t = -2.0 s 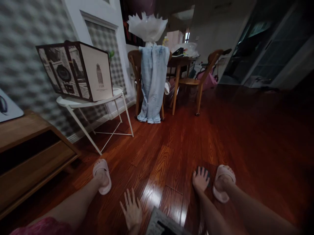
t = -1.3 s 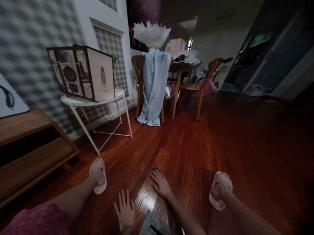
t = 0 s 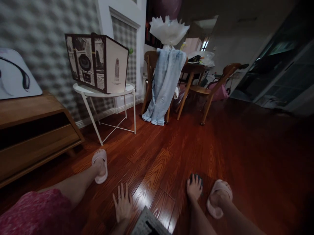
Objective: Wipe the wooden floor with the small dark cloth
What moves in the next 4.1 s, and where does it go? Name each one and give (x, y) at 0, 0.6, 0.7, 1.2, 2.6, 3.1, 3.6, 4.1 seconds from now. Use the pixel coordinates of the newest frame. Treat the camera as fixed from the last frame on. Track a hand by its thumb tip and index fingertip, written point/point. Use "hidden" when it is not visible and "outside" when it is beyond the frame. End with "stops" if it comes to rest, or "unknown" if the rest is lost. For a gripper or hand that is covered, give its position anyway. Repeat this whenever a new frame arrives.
small dark cloth: (196, 181) (143, 179) (146, 174) (192, 188) (143, 180) (185, 185) (147, 176) (189, 190)
right hand: (188, 179)/(190, 173) (135, 186)/(135, 176) (142, 183)/(141, 174) (184, 182)/(189, 176) (138, 191)/(136, 180) (176, 180)/(180, 174) (145, 185)/(142, 176) (181, 183)/(185, 177)

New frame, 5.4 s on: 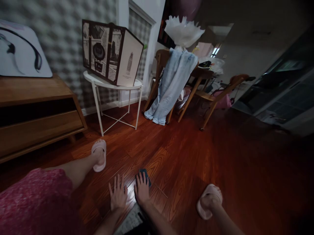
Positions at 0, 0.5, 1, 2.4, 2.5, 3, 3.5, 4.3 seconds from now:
small dark cloth: (144, 177) (191, 191) (141, 176) (183, 180) (187, 187) (144, 175) (184, 186) (176, 176)
right hand: (136, 184)/(137, 175) (183, 185)/(187, 179) (137, 184)/(136, 174) (178, 179)/(179, 173) (182, 184)/(184, 177) (139, 181)/(138, 172) (175, 182)/(178, 176) (172, 177)/(172, 171)

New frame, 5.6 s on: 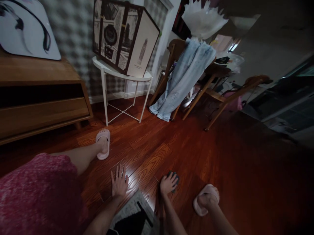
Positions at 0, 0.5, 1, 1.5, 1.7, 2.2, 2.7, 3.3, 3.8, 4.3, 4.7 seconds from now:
small dark cloth: (172, 180) (161, 167) (159, 175) (175, 172) (182, 185) (144, 169) (182, 188) (148, 167) (175, 188) (157, 169) (179, 187)
right hand: (166, 177)/(171, 172) (158, 171)/(158, 164) (153, 176)/(156, 168) (170, 174)/(171, 167) (177, 180)/(180, 174) (139, 174)/(139, 165) (171, 181)/(175, 174) (146, 172)/(146, 164) (174, 188)/(178, 179) (154, 174)/(154, 165) (168, 180)/(171, 176)

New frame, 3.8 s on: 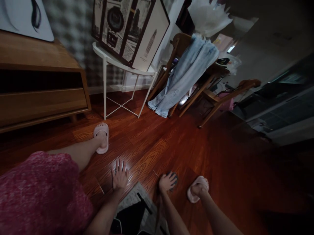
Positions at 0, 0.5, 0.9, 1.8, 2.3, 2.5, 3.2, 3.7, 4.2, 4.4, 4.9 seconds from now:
small dark cloth: (172, 180) (155, 163) (175, 179) (175, 177) (138, 162) (156, 160) (147, 166) (175, 172) (147, 167) (136, 164) (137, 163)
right hand: (171, 180)/(174, 171) (152, 167)/(152, 160) (165, 173)/(168, 169) (169, 174)/(172, 167) (134, 171)/(133, 162) (154, 166)/(152, 159) (141, 170)/(143, 161) (170, 171)/(173, 165) (139, 169)/(143, 161) (130, 168)/(131, 159) (125, 189)/(126, 168)

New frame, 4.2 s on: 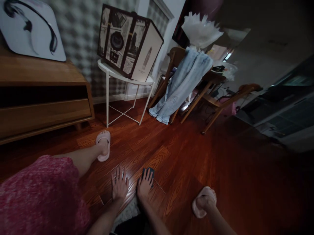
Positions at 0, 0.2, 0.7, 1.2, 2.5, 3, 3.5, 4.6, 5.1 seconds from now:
small dark cloth: (148, 175) (137, 172) (137, 171) (137, 172) (183, 190) (146, 166) (177, 184) (167, 176) (155, 165)
right hand: (140, 177)/(144, 169) (130, 176)/(132, 167) (125, 198)/(126, 175) (124, 197)/(126, 176) (199, 187)/(206, 181) (142, 171)/(144, 164) (172, 180)/(177, 176) (159, 175)/(162, 168) (154, 171)/(153, 163)

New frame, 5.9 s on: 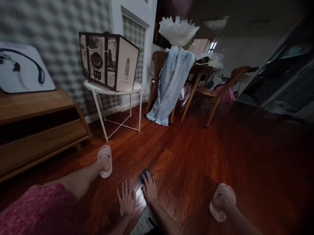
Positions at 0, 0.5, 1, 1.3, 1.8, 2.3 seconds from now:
small dark cloth: (146, 176) (202, 192) (147, 177) (169, 170) (177, 180) (156, 174)
right hand: (144, 184)/(142, 175) (193, 188)/(198, 181) (145, 185)/(143, 175) (169, 176)/(167, 168) (171, 180)/(175, 173) (157, 182)/(153, 174)

